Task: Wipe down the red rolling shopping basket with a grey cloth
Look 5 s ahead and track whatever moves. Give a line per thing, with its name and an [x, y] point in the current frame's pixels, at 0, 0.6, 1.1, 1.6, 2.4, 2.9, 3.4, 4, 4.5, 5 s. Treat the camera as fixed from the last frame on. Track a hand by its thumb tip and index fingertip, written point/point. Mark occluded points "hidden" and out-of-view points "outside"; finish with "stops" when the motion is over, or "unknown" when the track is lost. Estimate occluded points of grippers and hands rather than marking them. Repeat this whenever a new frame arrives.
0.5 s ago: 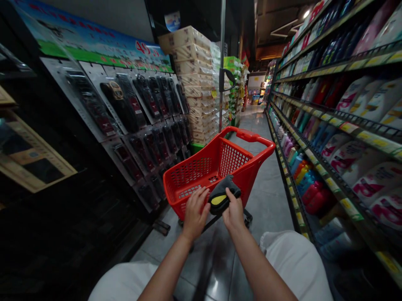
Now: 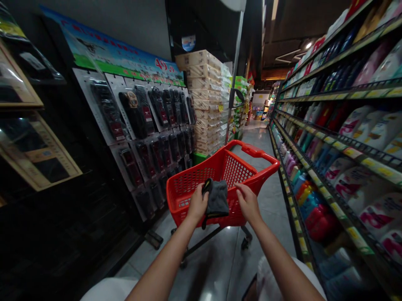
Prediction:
red rolling shopping basket: [219, 184] [219, 185] [218, 187] [220, 188] [214, 207] [197, 211] [194, 214] [190, 220] [191, 219] [192, 217]
grey and yellow cloth: [216, 199] [210, 200] [189, 208] [213, 204] [172, 232] [204, 227] [229, 219] [230, 197] [230, 198] [233, 200]
left hand: [207, 193]/[207, 182] [230, 199]/[223, 186] [206, 204]/[204, 198] [226, 201]/[223, 195] [192, 226]/[188, 224] [219, 213]/[220, 216] [239, 220]/[241, 205] [239, 202]/[244, 195] [245, 201]/[247, 198] [243, 200]/[245, 193]
right hand: [236, 190]/[233, 184] [250, 182]/[248, 178] [249, 184]/[248, 179] [251, 186]/[249, 181] [266, 200]/[260, 188] [274, 188]/[267, 178] [277, 190]/[267, 181] [274, 194]/[265, 182] [266, 199]/[261, 204] [263, 196]/[268, 209]

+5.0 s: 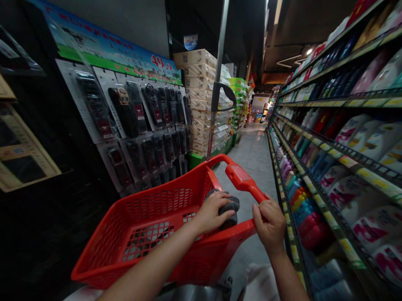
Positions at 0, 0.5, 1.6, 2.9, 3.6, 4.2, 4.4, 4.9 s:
red rolling shopping basket: [176, 227] [179, 222] [175, 226] [179, 223] [179, 218] [180, 215] [182, 216] [178, 219]
grey and yellow cloth: [223, 208] [215, 179] [226, 205] [237, 174] [242, 173] [234, 163] [235, 167] [245, 182]
left hand: [233, 209]/[236, 202] [218, 172]/[219, 171] [237, 208]/[239, 203] [244, 167]/[247, 167] [253, 166]/[244, 164] [235, 157]/[235, 157] [243, 162]/[244, 165] [262, 188]/[266, 184]
right hand: [253, 206]/[258, 222] [254, 208]/[257, 221] [257, 205]/[260, 221] [256, 206]/[261, 220] [257, 211]/[261, 225] [257, 210]/[260, 224] [258, 210]/[260, 223] [270, 212]/[267, 212]

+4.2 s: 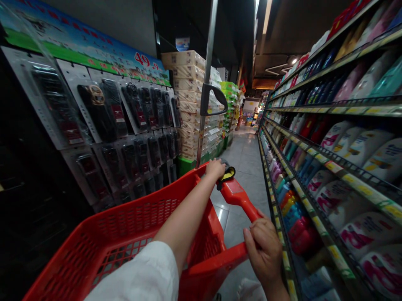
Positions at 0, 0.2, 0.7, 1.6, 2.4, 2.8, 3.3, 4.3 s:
red rolling shopping basket: [156, 242] [159, 244] [154, 249] [144, 260] [148, 256] [157, 262] [169, 254] [167, 257]
grey and yellow cloth: [224, 171] [225, 176] [235, 194] [239, 202] [220, 210] [212, 197] [223, 146] [227, 177]
left hand: [225, 165]/[225, 165] [233, 171]/[234, 174] [253, 202]/[257, 197] [245, 213]/[253, 215] [204, 188]/[206, 197] [190, 173]/[196, 170] [221, 139]/[229, 132] [223, 166]/[224, 162]
right hand: [247, 231]/[251, 248] [248, 230]/[251, 247] [262, 233]/[259, 232] [252, 232]/[252, 237] [251, 231]/[252, 239] stops

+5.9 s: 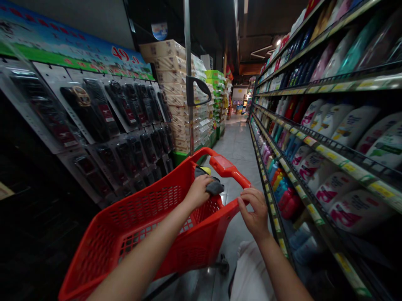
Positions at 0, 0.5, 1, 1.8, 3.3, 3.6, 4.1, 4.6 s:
red rolling shopping basket: [165, 226] [161, 231] [158, 234] [173, 209] [162, 242] stops
grey and yellow cloth: [210, 181] [206, 213] [217, 225] [187, 233] outside outside outside outside
left hand: [208, 192]/[217, 184] [205, 225]/[217, 215] [229, 246]/[230, 211] [191, 243]/[198, 225] outside outside/[195, 290] outside/[194, 293] outside/[191, 282]
right hand: [241, 198]/[240, 202] [240, 201]/[241, 204] [240, 199]/[239, 200] [354, 239]/[337, 238] outside outside outside outside

